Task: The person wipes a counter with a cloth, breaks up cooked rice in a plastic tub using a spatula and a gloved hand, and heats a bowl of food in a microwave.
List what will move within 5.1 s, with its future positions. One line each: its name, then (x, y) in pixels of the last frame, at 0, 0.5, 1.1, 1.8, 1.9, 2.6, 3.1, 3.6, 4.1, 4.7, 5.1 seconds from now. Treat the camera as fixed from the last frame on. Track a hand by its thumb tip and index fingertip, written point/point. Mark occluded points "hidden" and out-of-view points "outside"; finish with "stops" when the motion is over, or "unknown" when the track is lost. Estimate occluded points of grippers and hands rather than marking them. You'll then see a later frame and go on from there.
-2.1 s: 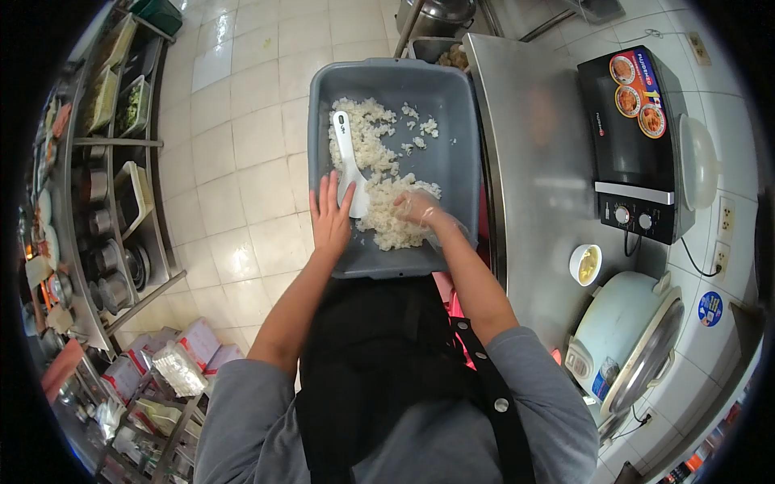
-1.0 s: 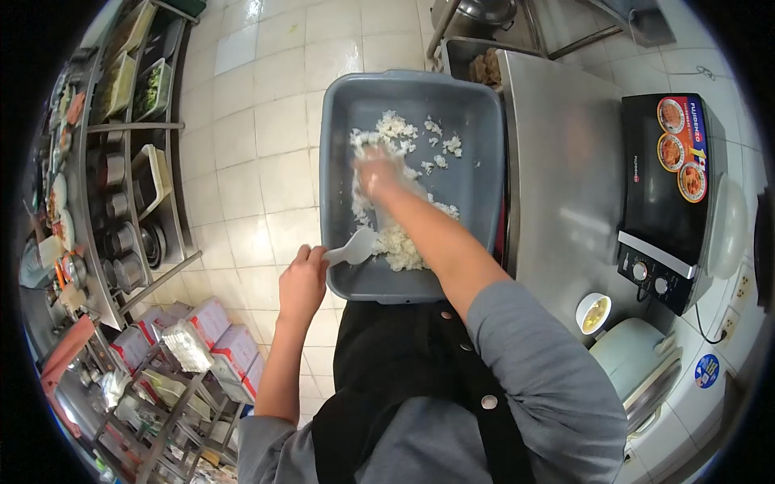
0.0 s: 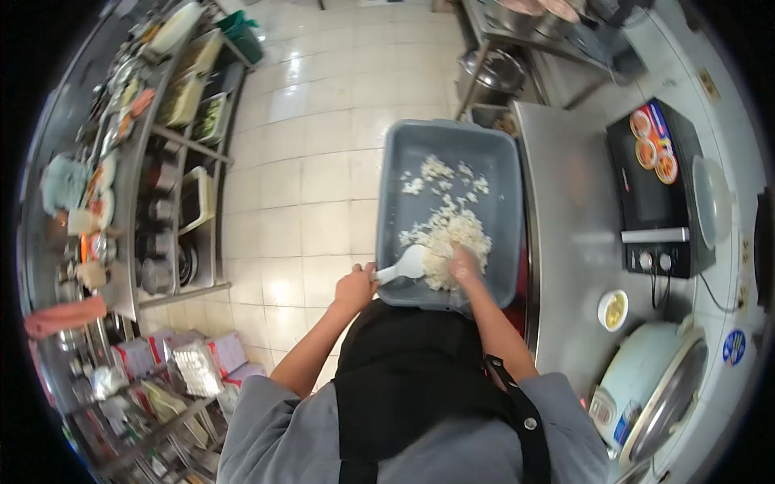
heap of cooked white rice: (451, 242) (447, 251) (441, 255) (436, 246) stops
left hand: (378, 283)/(372, 267) (367, 306)/(340, 282) (349, 407)/(349, 411) (247, 341)/(247, 338) (243, 333)/(245, 331) (196, 300)/(198, 298) (111, 217)/(113, 215) (104, 211)/(108, 213) (105, 220)/(108, 225) (121, 201)/(113, 213) (122, 201)/(113, 216)
right hand: (448, 257)/(450, 243) (428, 261)/(425, 238) (409, 254)/(402, 242) (281, 258)/(280, 253) (300, 249)/(301, 248) (148, 185)/(150, 185) (120, 176)/(123, 176) (105, 161)/(107, 162) (109, 159)/(109, 162) (86, 170)/(90, 172) (100, 188)/(102, 189)

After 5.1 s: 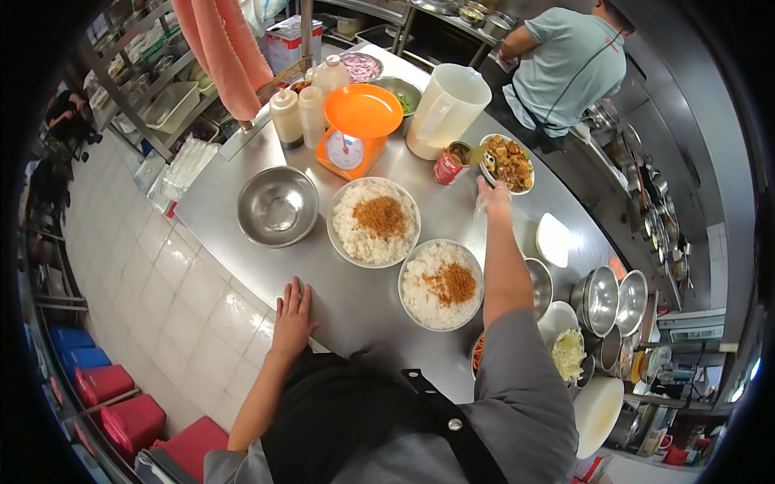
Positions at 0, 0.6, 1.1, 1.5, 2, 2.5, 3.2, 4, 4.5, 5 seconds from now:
white bowl of clams in sauce: (506, 165) (502, 184) (505, 214) (515, 244) (226, 338) (108, 372) (58, 353) hidden hidden hidden
left hand: (315, 326)/(306, 287) (316, 327)/(308, 283) (316, 326)/(309, 281) (313, 327)/(309, 286) (162, 318)/(204, 294) (96, 389)/(106, 366) (63, 387)/(65, 372) unknown
right hand: (489, 180)/(489, 178) (489, 200)/(493, 206) (507, 243)/(504, 233) (526, 286)/(519, 271) (284, 368)/(282, 345) (124, 372)/(127, 361) (58, 337)/(63, 338) unknown

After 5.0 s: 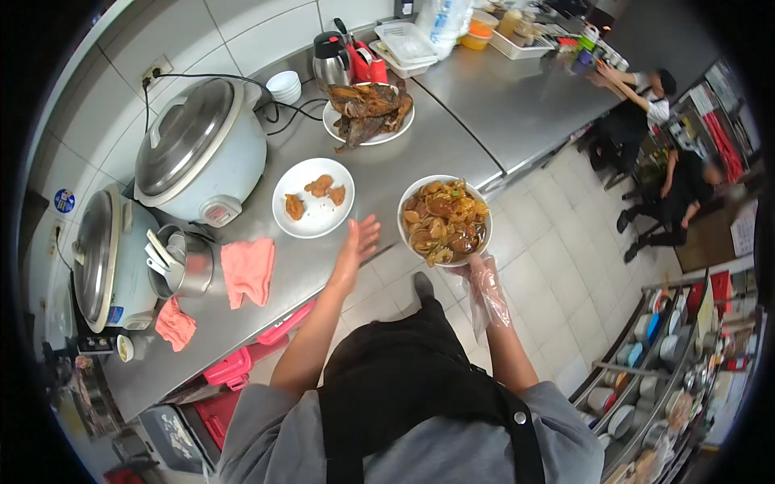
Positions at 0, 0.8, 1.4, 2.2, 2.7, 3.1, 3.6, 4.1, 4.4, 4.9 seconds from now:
white bowl of clams in sauce: (444, 221) (447, 97) (441, 94) (441, 94) (441, 94) (441, 94) (441, 94) (441, 94) hidden hidden
white plate with fried pieces: (314, 198) (314, 198) (314, 198) (300, 177) (289, 174) stops
left hand: (351, 221)/(372, 219) (351, 231)/(330, 239) (351, 282)/(336, 279) (420, 424)/(417, 423) (362, 406)/(358, 404) (330, 444)/(327, 443) (392, 442)/(396, 440) (313, 483)/(315, 480) (270, 478)/(271, 476) outside
right hand: (470, 253)/(459, 244) (468, 109)/(459, 110) (427, 158)/(418, 159) (297, 219)/(311, 221) (272, 355)/(268, 365) (235, 395)/(240, 398) (257, 466)/(262, 465) (217, 455)/(217, 452) (206, 442)/(208, 439) (142, 409)/(135, 403)

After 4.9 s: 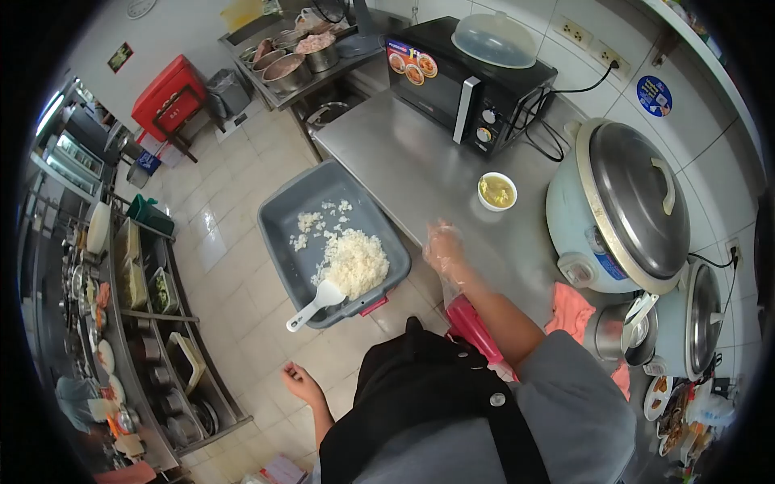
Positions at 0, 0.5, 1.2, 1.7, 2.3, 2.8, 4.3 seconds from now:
black microwave door with silver handle: (429, 90) (429, 90) (410, 90) (429, 85) stops
left hand: (296, 366)/(292, 364) (451, 110)/(432, 90) (429, 93)/(422, 102) (324, 95)/(330, 104) (319, 102)/(328, 108) (325, 99)/(331, 104) (484, 130)/(477, 137)
right hand: (426, 243)/(428, 223) (434, 243)/(434, 225) (426, 247)/(430, 220) (442, 84)/(439, 86) (448, 73)/(458, 80) (449, 80)/(450, 82) (441, 237)/(438, 245)

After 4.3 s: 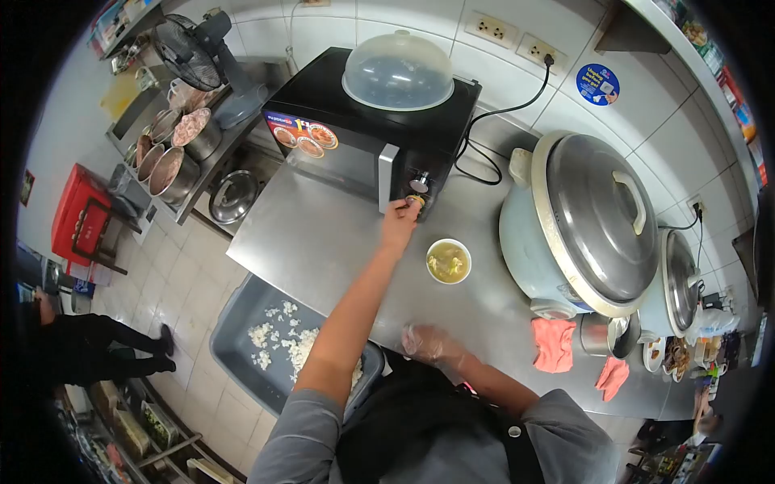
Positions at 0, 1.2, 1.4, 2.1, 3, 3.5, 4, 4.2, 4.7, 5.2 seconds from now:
left hand: (416, 202)/(409, 208) (412, 198)/(416, 207) (411, 194)/(418, 203) (416, 194)/(412, 205) (340, 299)/(339, 299) (285, 433)/(285, 437) outside outside outside outside
right hand: (408, 337)/(407, 342) (398, 330)/(404, 331) (397, 330)/(403, 331) (393, 330)/(399, 331) (377, 345)/(381, 342) (361, 385)/(362, 375) (362, 405)/(349, 400) (363, 401)/(353, 396) (367, 398)/(357, 393) (354, 401)/(349, 398)

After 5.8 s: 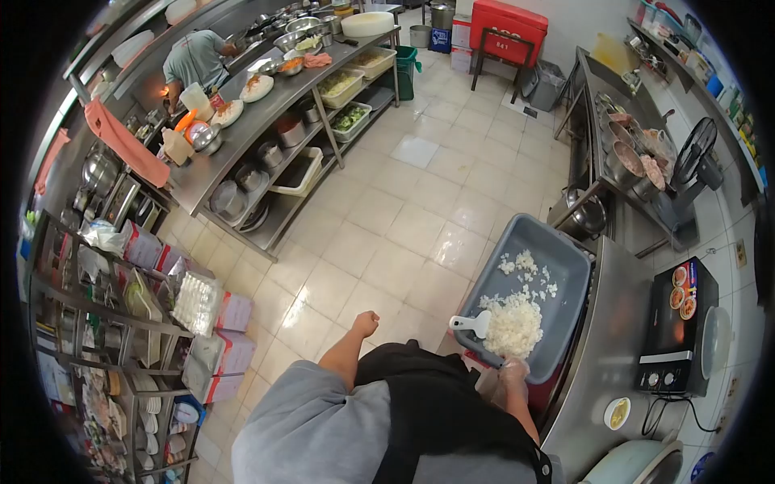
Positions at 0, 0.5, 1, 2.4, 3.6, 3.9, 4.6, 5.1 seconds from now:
white plastic rice paddle: (472, 323) (472, 323) (472, 323) (472, 323) (521, 328) (534, 331) (512, 324) (531, 323)
right hand: (503, 366)/(502, 359) (500, 370)/(500, 356) (500, 372)/(500, 361) (495, 373)/(502, 357) (533, 357)/(529, 350) (544, 355)/(546, 349) (528, 349)/(527, 347) (536, 348)/(535, 347)

